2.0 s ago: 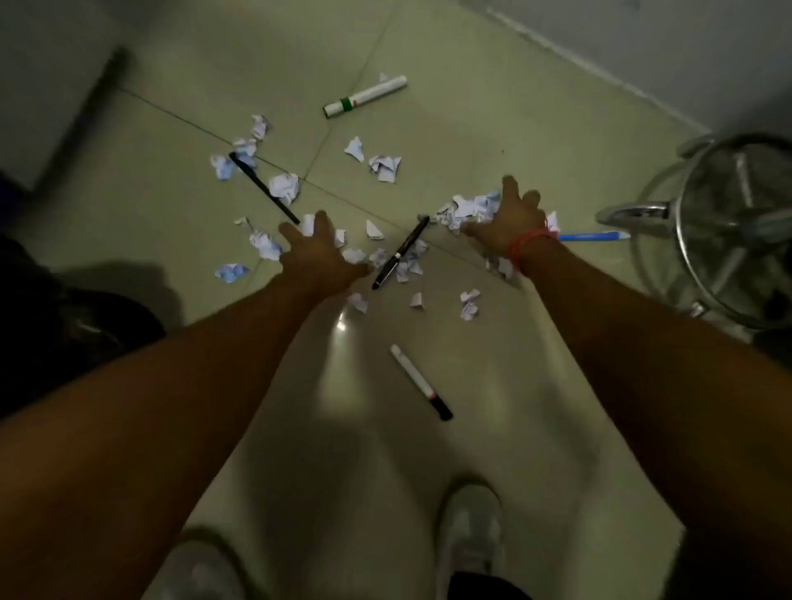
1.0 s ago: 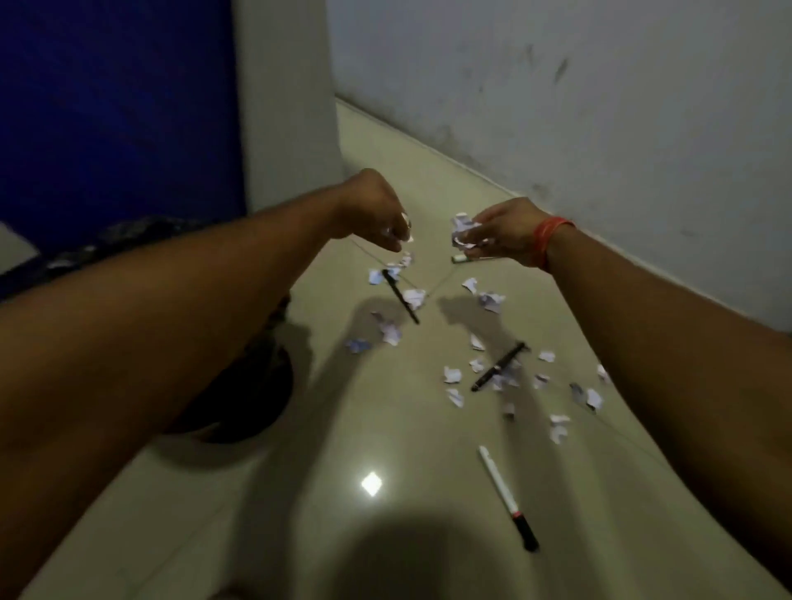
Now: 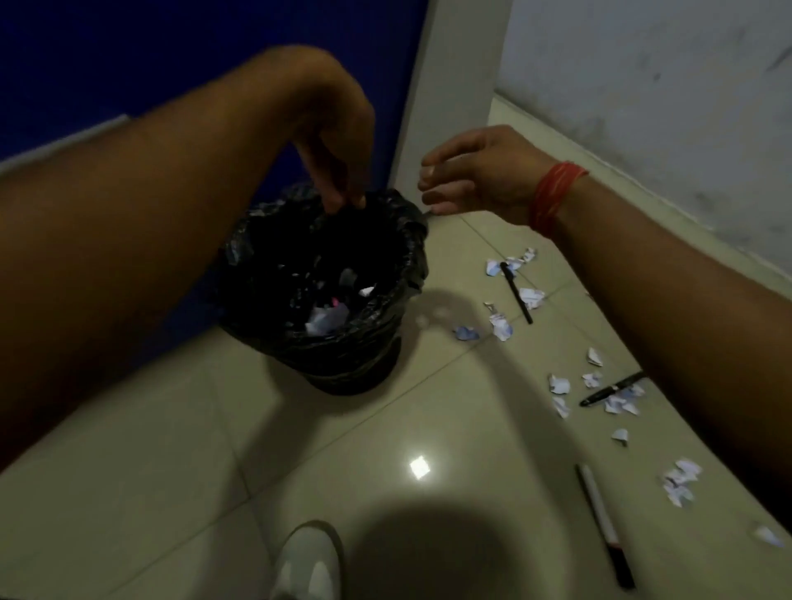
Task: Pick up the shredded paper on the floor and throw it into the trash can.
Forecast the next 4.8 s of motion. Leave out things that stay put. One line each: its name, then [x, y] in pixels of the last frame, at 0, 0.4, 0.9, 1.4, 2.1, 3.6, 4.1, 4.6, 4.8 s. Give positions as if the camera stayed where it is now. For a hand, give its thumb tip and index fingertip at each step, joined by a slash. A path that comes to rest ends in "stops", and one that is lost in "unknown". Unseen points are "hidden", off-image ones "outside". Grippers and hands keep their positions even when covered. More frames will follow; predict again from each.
bunch of white paper scraps: [532, 298] [532, 298] [529, 297] [525, 255] [533, 279] [526, 271] [549, 230] [422, 189] [362, 209]
bunch of white paper scraps: [500, 327] [500, 327] hidden hidden hidden hidden [515, 226] [351, 197] [295, 249]
left hand: [355, 199]/[351, 202] [499, 308]/[484, 286] [499, 328]/[497, 312] [498, 311]/[500, 312] [493, 334]/[492, 333] [495, 274]/[497, 272] [525, 231]/[508, 230] [356, 205]/[359, 199] [289, 261]/[293, 257]
right hand: [430, 179]/[427, 175] [563, 311]/[565, 297] [537, 302]/[524, 301] [530, 258]/[522, 259] [545, 283]/[542, 287] [539, 270]/[540, 276] [547, 229]/[547, 226] [419, 186]/[418, 187] [355, 207]/[360, 209]

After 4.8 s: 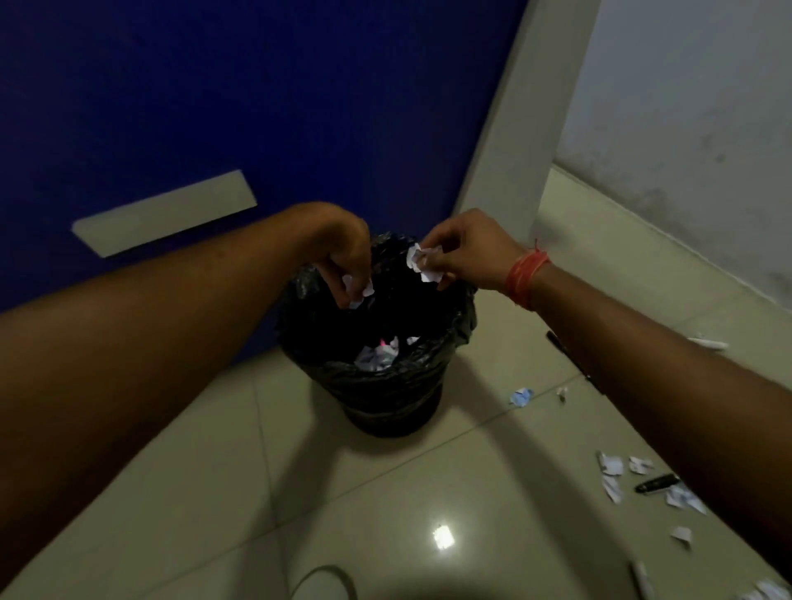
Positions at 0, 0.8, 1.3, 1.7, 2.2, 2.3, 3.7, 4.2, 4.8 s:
bunch of white paper scraps: [685, 401] [685, 401] [685, 401] [685, 401] [679, 386] [681, 403] [599, 474] [592, 470] [538, 381]
left hand: [352, 301]/[355, 297] [556, 380]/[552, 369] [540, 396]/[543, 396] [569, 381]/[572, 378] [625, 369]/[633, 357] [641, 368]/[649, 348] [627, 395]/[620, 378] [610, 369]/[601, 356] [582, 353]/[579, 340]
right hand: [418, 259]/[421, 260] [593, 406]/[592, 393] [573, 400]/[564, 404] [610, 383]/[598, 382] [683, 376]/[685, 363] [694, 395]/[687, 387] [594, 495]/[606, 467] [600, 466]/[596, 462] [558, 463]/[552, 457]

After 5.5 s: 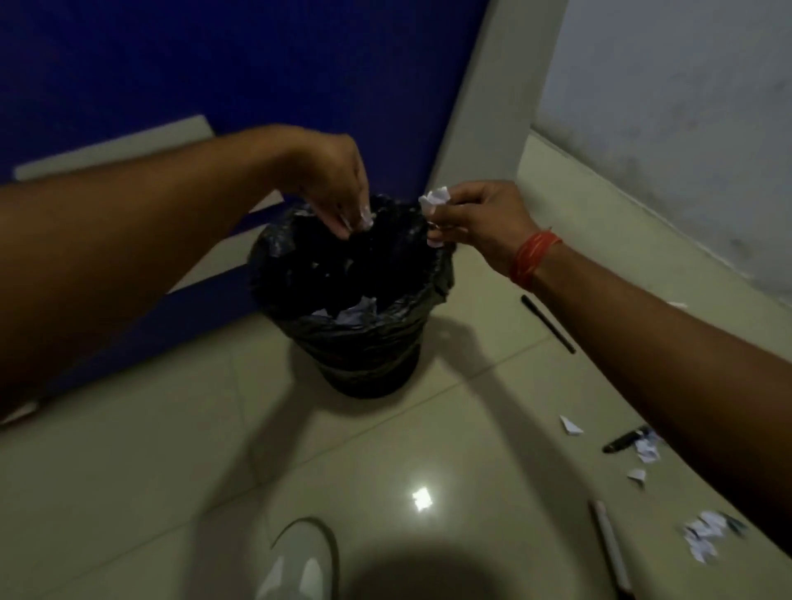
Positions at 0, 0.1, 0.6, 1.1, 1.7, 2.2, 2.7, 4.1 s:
bunch of white paper scraps: [434, 200] [396, 214] hidden hidden hidden hidden hidden hidden
bunch of white paper scraps: [364, 219] [331, 241] hidden hidden hidden hidden hidden hidden
bunch of white paper scraps: [647, 448] [647, 448] [647, 448] [647, 448] [647, 451] [699, 481] [756, 514] outside
left hand: [362, 222]/[366, 222] [328, 244]/[332, 240] [373, 230]/[373, 227] [598, 449]/[603, 426] [576, 440]/[578, 434] [648, 445]/[644, 449] [724, 567]/[720, 532] [679, 418]/[677, 417]
right hand: [427, 215]/[429, 212] [389, 220]/[395, 222] [416, 223]/[416, 208] [681, 420]/[675, 402] [643, 458]/[641, 436] [654, 460]/[649, 460] [776, 533]/[753, 519] outside

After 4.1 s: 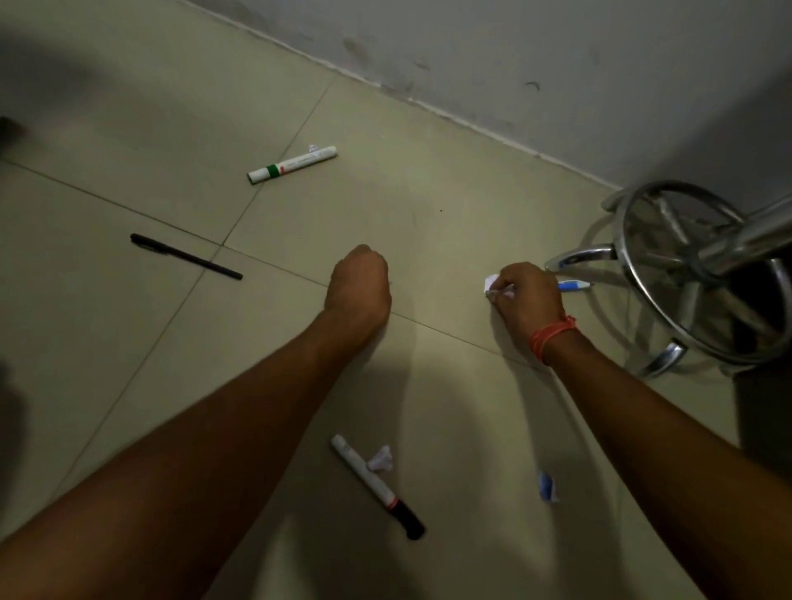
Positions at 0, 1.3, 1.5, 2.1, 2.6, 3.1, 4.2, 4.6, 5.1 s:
bunch of white paper scraps: [497, 287] [534, 476] [500, 438] outside hidden hidden hidden hidden hidden
bunch of white paper scraps: hidden [441, 389] [423, 371] outside hidden hidden hidden hidden hidden
small white paper scrap: [380, 459] [380, 459] [380, 459] [380, 459] [380, 459] [380, 459] [398, 393] [411, 341] [351, 310]
blue and white paper scraps: hidden [494, 312] [494, 312] [494, 312] [494, 312] [494, 312] [494, 312] [487, 313] [446, 345]
left hand: [373, 280]/[373, 278] [445, 393]/[445, 388] [431, 368]/[425, 375] outside outside unknown
right hand: [499, 295]/[491, 297] [542, 487]/[525, 486] [498, 451]/[503, 452] outside unknown

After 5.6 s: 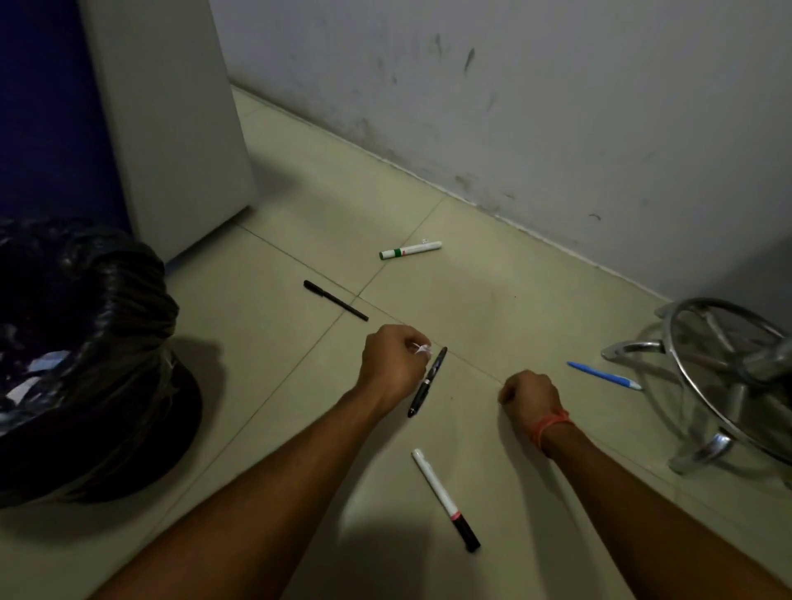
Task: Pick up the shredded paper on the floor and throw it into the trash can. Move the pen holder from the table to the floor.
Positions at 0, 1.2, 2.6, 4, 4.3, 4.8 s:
left hand: [427, 352]/[428, 349] [32, 219]/[18, 209] [383, 262]/[390, 254] [287, 270]/[297, 269] [273, 198]/[278, 194] unknown
right hand: [512, 403]/[501, 401] [92, 227]/[72, 198] [426, 233]/[428, 230] [121, 181]/[133, 169] [264, 88]/[279, 85] unknown

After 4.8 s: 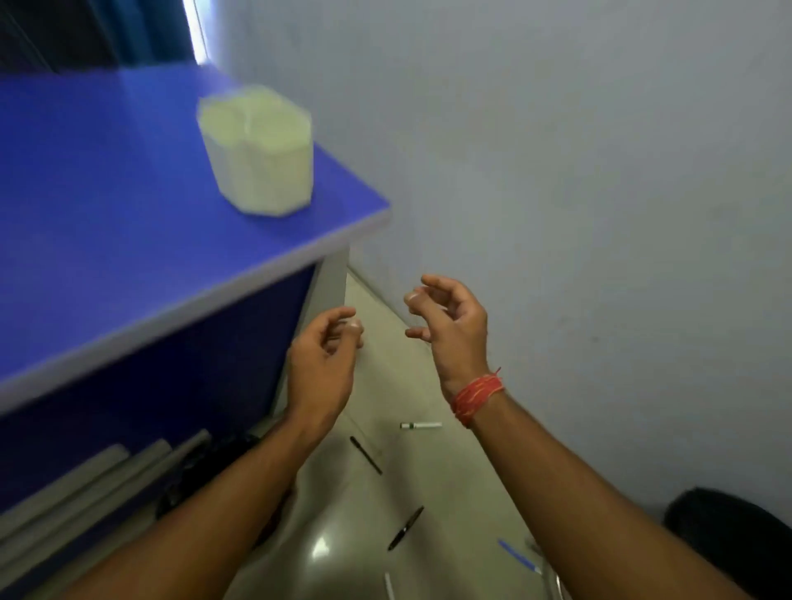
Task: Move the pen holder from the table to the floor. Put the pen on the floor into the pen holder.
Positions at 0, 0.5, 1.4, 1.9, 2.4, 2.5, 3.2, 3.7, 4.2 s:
cream octagonal pen holder: [257, 151] [257, 151] [294, 131] [494, 321] [425, 476] [424, 470] stops
white marker with green cap: [421, 426] [421, 426] [421, 426] [421, 426] [421, 426] [421, 426] [411, 427] [411, 422] [410, 463]
white marker with black cap: [389, 585] [389, 585] [389, 585] [389, 585] [389, 585] [389, 585] [389, 585] [437, 542] [454, 473]
left hand: [352, 324]/[356, 312] outside [225, 89]/[207, 75] [425, 288]/[407, 267] [384, 451]/[382, 440] [393, 440]/[393, 429] [398, 437]/[397, 426] [406, 413]/[398, 418] [412, 452]/[400, 458]
right hand: [407, 299]/[419, 283] outside [264, 150]/[307, 126] [476, 348]/[512, 324] [410, 501]/[430, 484] [410, 494]/[430, 477] [394, 548]/[409, 540] [432, 523]/[438, 534] [453, 469]/[456, 465]

